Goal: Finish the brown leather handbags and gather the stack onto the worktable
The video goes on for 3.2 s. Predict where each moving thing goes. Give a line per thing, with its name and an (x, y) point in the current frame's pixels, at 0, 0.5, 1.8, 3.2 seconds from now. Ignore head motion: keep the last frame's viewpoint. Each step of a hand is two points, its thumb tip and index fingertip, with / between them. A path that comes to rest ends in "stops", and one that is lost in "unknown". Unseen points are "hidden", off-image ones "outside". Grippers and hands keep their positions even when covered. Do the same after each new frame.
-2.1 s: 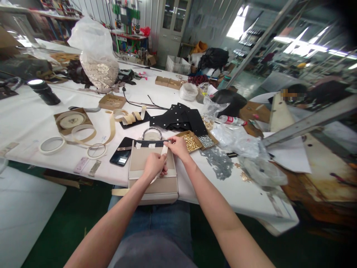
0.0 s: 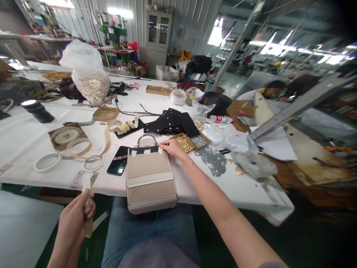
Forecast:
brown leather handbag panel with beige lining: (150, 177) (151, 179) (204, 203) (142, 173)
long cream tape strip: (88, 195) (74, 213) (52, 228) (96, 213)
left hand: (93, 189)/(94, 196) (81, 206)/(81, 210) (60, 221)/(64, 221) (97, 216)/(105, 220)
right hand: (160, 147)/(159, 146) (163, 151)/(168, 146) (170, 160)/(182, 173) (141, 203)/(142, 186)

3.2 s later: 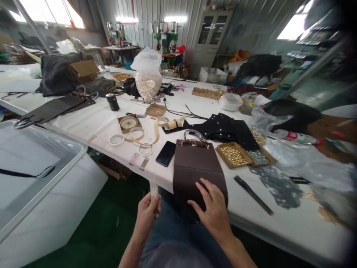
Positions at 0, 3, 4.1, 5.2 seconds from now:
brown leather handbag panel with beige lining: (198, 173) (227, 176) stops
long cream tape strip: (154, 194) (196, 133) (186, 135) (186, 135)
small piece of protective film: hidden hidden (161, 175) (173, 181)
left hand: (157, 196)/(159, 203) (148, 142)/(149, 140) (166, 184)/(167, 178) (174, 181)/(173, 174)
right hand: (192, 201)/(197, 185) (238, 127)/(243, 124) (167, 182)/(161, 179) (180, 180)/(176, 182)

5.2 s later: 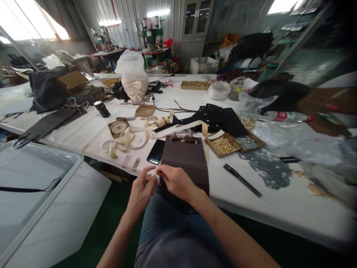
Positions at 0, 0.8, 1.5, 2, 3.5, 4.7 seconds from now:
brown leather handbag panel with beige lining: (185, 164) (185, 164) (185, 164) (187, 172) (189, 170) (190, 171)
small piece of protective film: (155, 176) (155, 180) (135, 163) hidden hidden hidden
left hand: (155, 176)/(155, 169) (153, 178)/(154, 180) (132, 170)/(133, 167) (141, 151)/(142, 145) (179, 150)/(185, 138) (182, 150)/(186, 138)
right hand: (161, 174)/(157, 176) (161, 175)/(158, 177) (184, 156)/(182, 156) (188, 147)/(185, 143) (189, 144)/(185, 140) (188, 143)/(185, 133)

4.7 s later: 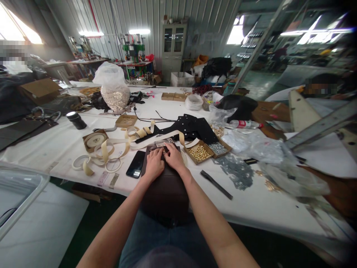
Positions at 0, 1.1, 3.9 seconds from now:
brown leather handbag panel with beige lining: (165, 185) (155, 180) (209, 197)
left hand: (160, 161)/(164, 149) (159, 162)/(153, 146) (145, 146)/(144, 134)
right hand: (166, 153)/(164, 144) (161, 149)/(160, 149) (248, 188)/(235, 171)

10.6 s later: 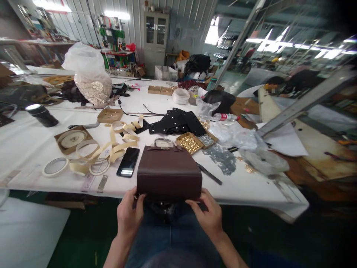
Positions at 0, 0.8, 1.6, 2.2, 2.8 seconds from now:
brown leather handbag panel with clasp: (168, 173) (170, 180) (172, 182) (167, 179) (164, 181)
left hand: (141, 197)/(140, 192) (150, 204)/(146, 203) (162, 162)/(159, 162) (156, 154)/(152, 156) (154, 155)/(151, 157)
right hand: (191, 199)/(191, 198) (190, 197)/(198, 204) (179, 170)/(179, 163) (181, 166)/(175, 162) (173, 166)/(170, 161)

